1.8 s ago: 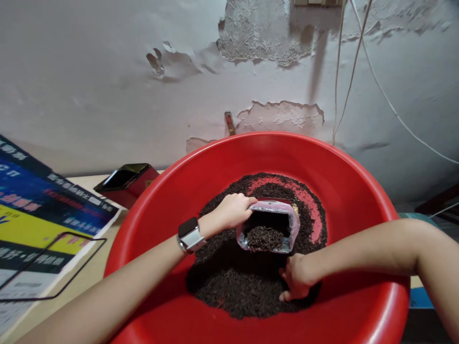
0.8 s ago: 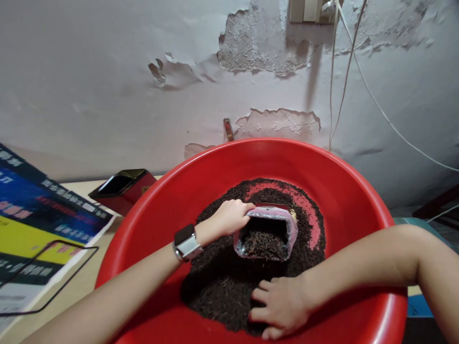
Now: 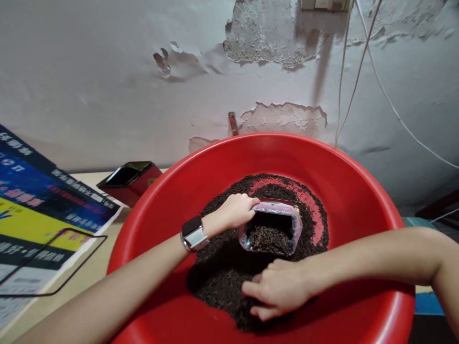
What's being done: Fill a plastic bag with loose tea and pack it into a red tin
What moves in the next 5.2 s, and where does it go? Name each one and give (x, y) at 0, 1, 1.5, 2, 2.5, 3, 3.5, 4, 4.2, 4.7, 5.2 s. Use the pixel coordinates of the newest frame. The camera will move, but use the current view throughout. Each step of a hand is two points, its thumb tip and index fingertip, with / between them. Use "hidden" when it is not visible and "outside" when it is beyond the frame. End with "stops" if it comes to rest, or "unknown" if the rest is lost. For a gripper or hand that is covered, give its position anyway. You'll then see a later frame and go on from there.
right hand: (256, 314)/(250, 293) (271, 336)/(265, 311) (252, 300)/(256, 295) (275, 321)/(268, 291) (252, 283)/(246, 276) (271, 328)/(248, 276) (266, 339)/(258, 314) (249, 283)/(246, 276) (265, 336)/(245, 304) (235, 314)/(230, 270) (264, 342)/(262, 315)

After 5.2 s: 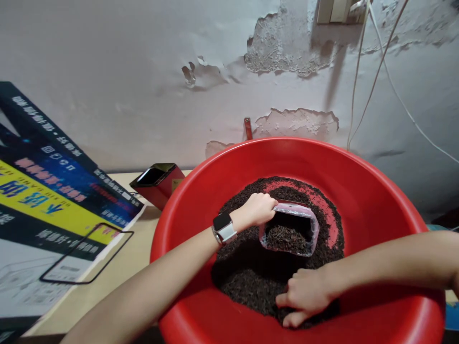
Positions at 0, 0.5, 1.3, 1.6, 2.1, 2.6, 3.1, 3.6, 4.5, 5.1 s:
red tea tin: (288, 229) (291, 222) (286, 228) (286, 227) (276, 233) (280, 233) (280, 233) (275, 232) (279, 232) (280, 232)
clear plastic bag: (288, 228) (291, 221) (286, 228) (286, 227) (275, 229) (280, 225) stops
dark loose tea leaves: (271, 272) (264, 265) (269, 270) (267, 266) (277, 271) (277, 264) (273, 269) (280, 267) (272, 264) (269, 263)
left hand: (270, 209)/(275, 209) (267, 209)/(275, 206) (268, 209)/(276, 207) (269, 208)/(276, 207) (259, 209)/(254, 217) stops
right hand: (288, 336)/(283, 311) (273, 269)/(268, 262) (290, 318)/(275, 291) (276, 322)/(267, 297) (274, 223)/(276, 207) (281, 325)/(266, 321) (283, 309)/(282, 290) (268, 234)/(269, 222) (271, 314)/(265, 290) (284, 320)/(272, 294)

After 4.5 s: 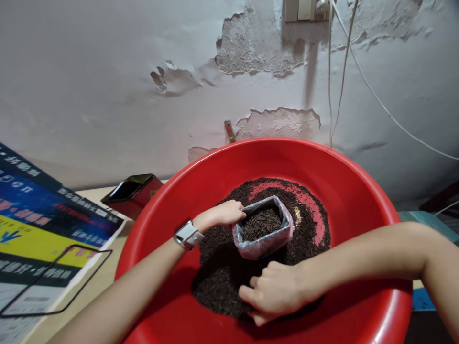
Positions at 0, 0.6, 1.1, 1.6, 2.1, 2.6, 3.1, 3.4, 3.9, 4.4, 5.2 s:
dark loose tea leaves: (252, 271) (249, 271) (258, 275) (258, 277) (254, 272) (257, 275) (257, 276) (258, 275) (255, 270) (259, 275) (257, 281)
right hand: (251, 325)/(247, 299) (264, 330)/(253, 303) (305, 298)/(284, 281) (251, 265)/(243, 244) (274, 339)/(254, 305) (277, 325)/(267, 292) (249, 258)/(245, 242) (255, 232)/(254, 230) (273, 334)/(244, 313) (271, 327)/(268, 296) (247, 276)/(237, 256)

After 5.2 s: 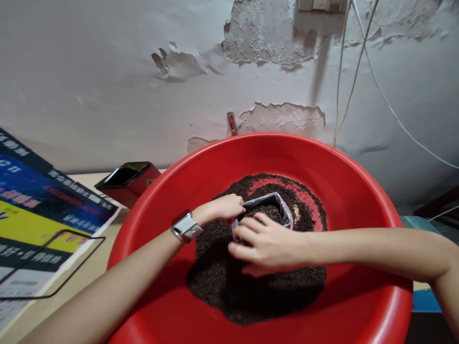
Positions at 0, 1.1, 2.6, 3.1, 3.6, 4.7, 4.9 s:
red tea tin: (263, 227) (262, 232) (262, 232) (261, 232) (264, 231) (260, 234) (259, 236)
clear plastic bag: (263, 218) (262, 224) (262, 222) (262, 221) (268, 221) (260, 227) (260, 227)
dark loose tea leaves: (254, 277) (253, 267) hidden hidden (260, 269) stops
right hand: (244, 272)/(235, 251) (248, 326)/(251, 303) unknown

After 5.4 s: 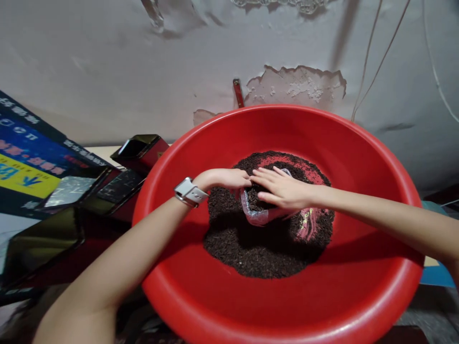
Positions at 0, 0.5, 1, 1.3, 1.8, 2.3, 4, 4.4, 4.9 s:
red tea tin: (267, 209) (272, 209) (270, 211) (270, 211) (270, 211) (270, 211) (270, 208) (273, 210) (276, 219)
clear plastic bag: (267, 201) (272, 197) (272, 194) (272, 192) (271, 193) (267, 184) (257, 189) (276, 188) (287, 195)
left hand: (253, 186)/(250, 189) (260, 176)/(263, 189) (261, 180)/(253, 185) (249, 187)/(242, 185) (249, 203)/(244, 195) (233, 182)/(216, 194) (280, 192)/(280, 180) (274, 196)/(276, 179) (295, 198)/(295, 202)
right hand: (258, 196)/(251, 179) (280, 166)/(276, 183) (279, 174)/(283, 173) (282, 171)/(283, 165) (300, 195)/(303, 196) (303, 170)/(312, 170) (262, 205)/(241, 199) (283, 186)/(288, 193) outside/(452, 145)

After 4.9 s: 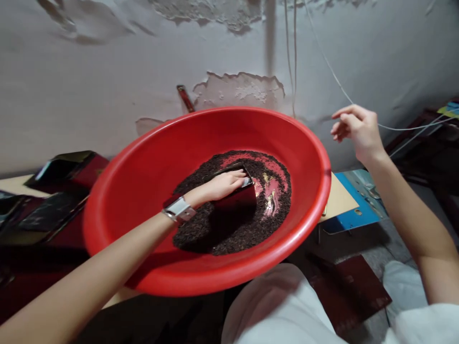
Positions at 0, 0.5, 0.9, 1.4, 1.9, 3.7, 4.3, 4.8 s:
red tea tin: (233, 199) (236, 197) (231, 197) (225, 199) (232, 198) outside (351, 218) (356, 205)
clear plastic bag: (242, 181) (243, 179) (234, 183) hidden hidden hidden hidden hidden
black tin lid: hidden hidden (364, 133) (231, 176) (234, 178) outside (366, 211) (365, 197)
large red plastic basin: (214, 202) (214, 202) (214, 202) (214, 202) (214, 202) (253, 176) (261, 166) (256, 169)
left hand: (248, 180)/(252, 186) (250, 179)/(246, 181) (237, 170)/(240, 174) (230, 186)/(227, 163) (238, 187)/(230, 164) (317, 259)/(328, 227) (311, 244)/(328, 222) (311, 241)/(327, 219)
right hand: (337, 124)/(328, 124) (311, 208)/(307, 209) (356, 149)/(363, 144) (238, 170)/(241, 162) (232, 156)/(236, 164) outside (359, 219)/(379, 218) (363, 205)/(370, 206)

